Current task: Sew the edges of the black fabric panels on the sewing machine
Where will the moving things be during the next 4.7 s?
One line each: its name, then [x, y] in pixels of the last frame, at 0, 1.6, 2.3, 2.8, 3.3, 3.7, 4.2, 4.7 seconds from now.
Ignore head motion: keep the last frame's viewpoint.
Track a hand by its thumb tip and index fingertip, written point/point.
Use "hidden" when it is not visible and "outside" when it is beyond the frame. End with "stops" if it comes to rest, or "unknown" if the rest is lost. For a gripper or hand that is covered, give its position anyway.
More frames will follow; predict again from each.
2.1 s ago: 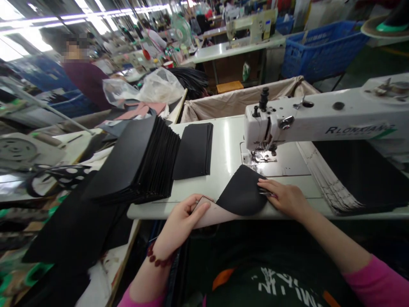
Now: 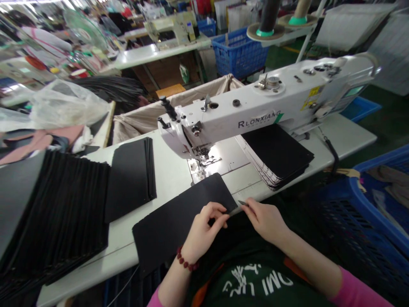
black fabric panel with beige backing: [180, 220] [215, 218] [4, 223] outside stops
black fabric panel with beige backing: [279, 152] [279, 152] [279, 152] [277, 149] [238, 221] [202, 234] [199, 227] [202, 222]
small thread snips: [245, 205] hidden hidden [306, 176] [210, 280] [209, 192] [209, 188] [209, 187]
left hand: [225, 217]/[225, 214] [107, 249]/[117, 231] outside [111, 245]/[110, 227] [230, 212]/[232, 190] [178, 213]/[190, 194] [198, 192]/[195, 176] [201, 191]/[196, 171]

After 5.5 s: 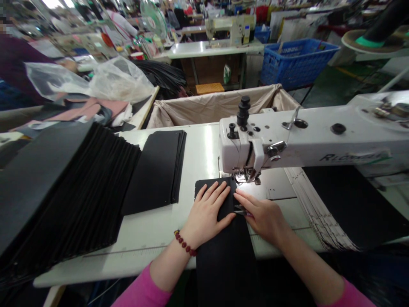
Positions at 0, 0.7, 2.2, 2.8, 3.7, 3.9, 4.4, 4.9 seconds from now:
black fabric panel with beige backing: [224, 247] [223, 247] [219, 208] [216, 180] [212, 161] [211, 156] stops
left hand: [233, 214]/[233, 188] [233, 214]/[233, 189] [229, 209]/[232, 191] [226, 204]/[231, 191] [225, 201]/[230, 186] [226, 200]/[229, 182] unknown

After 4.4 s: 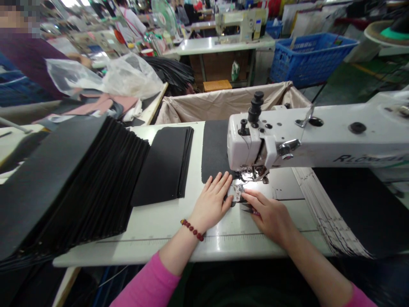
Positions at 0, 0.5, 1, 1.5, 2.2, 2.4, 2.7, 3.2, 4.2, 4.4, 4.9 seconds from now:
black fabric panel with beige backing: [219, 151] [218, 150] [219, 150] [218, 154] [191, 258] [207, 249] [216, 245] [223, 249] [214, 247] [214, 249] outside
small thread snips: [250, 209] [251, 209] [250, 208] [253, 208] [257, 226] [274, 234] [311, 261] [288, 273] [277, 261] [292, 258] [321, 257]
right hand: [255, 211]/[243, 195] [255, 211]/[242, 195] [255, 211]/[242, 195] [255, 210]/[244, 195] [262, 229]/[247, 213] [276, 240]/[261, 220] [303, 260]/[291, 243] [289, 279]/[294, 285] [278, 268]/[269, 247] [280, 256]/[270, 246] [296, 263]/[295, 258]

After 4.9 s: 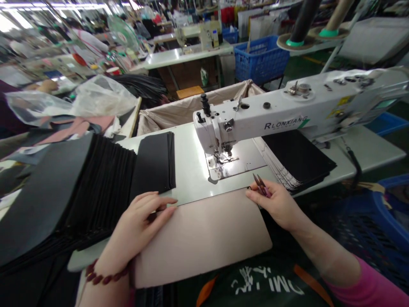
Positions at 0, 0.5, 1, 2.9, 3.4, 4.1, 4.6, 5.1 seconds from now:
black fabric panel with beige backing: [202, 235] [230, 236] [245, 216] [50, 188] stops
black fabric panel with beige backing: [298, 159] [298, 159] [298, 159] [298, 159] [243, 209] [217, 226] [218, 218] [218, 217]
small thread snips: [261, 186] [257, 192] [289, 177] hidden [244, 276] [225, 177] stops
left hand: [176, 211]/[178, 203] [234, 207]/[234, 210] [201, 210]/[199, 214] [112, 229]/[107, 210] [234, 200]/[228, 177] [218, 193]/[217, 175] [219, 187]/[218, 170] [220, 187]/[219, 169]
right hand: [247, 193]/[250, 194] [249, 194]/[250, 205] [273, 180]/[273, 185] unknown

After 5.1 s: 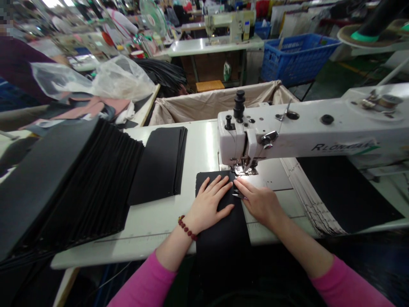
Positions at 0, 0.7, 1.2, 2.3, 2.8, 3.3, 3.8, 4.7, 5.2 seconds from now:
black fabric panel with beige backing: [222, 237] [222, 231] [220, 211] [214, 170] [212, 159] [211, 149] [211, 149] [210, 150] [181, 238]
small thread snips: [239, 194] [239, 193] [239, 194] [240, 194] [240, 194] [240, 194] [240, 194] [243, 194] [248, 191]
left hand: [232, 206]/[235, 184] [231, 203]/[234, 184] [229, 201]/[234, 186] [227, 199]/[232, 186] [227, 197]/[230, 184] [228, 193]/[229, 175] [228, 193]/[228, 174] [226, 189]/[219, 169] [192, 256]/[200, 222]

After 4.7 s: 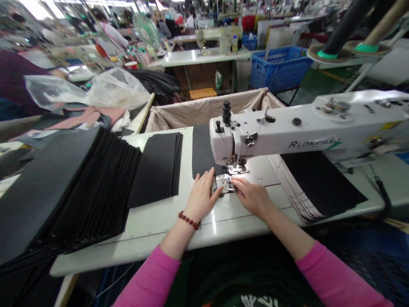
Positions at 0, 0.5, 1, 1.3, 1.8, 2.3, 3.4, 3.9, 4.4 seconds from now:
black fabric panel with beige backing: [204, 152] [181, 226] [201, 224] [201, 223] [200, 224] [203, 220] hidden [8, 196] [36, 196]
small thread snips: [236, 191] [240, 188] [282, 227] [267, 241] [262, 239] [258, 235] [288, 216] [314, 227] [272, 232]
left hand: [220, 187]/[213, 169] [191, 251]/[197, 218] [243, 241]/[242, 221] [251, 237]/[252, 240] [253, 239]/[255, 243] [178, 252]/[188, 233] unknown
right hand: [239, 192]/[230, 181] [242, 192]/[233, 180] [274, 226]/[271, 222] [270, 247]/[271, 247] [262, 241]/[264, 246] [258, 235]/[249, 224] [277, 222]/[269, 208] [298, 231]/[289, 214] [264, 233]/[256, 222]

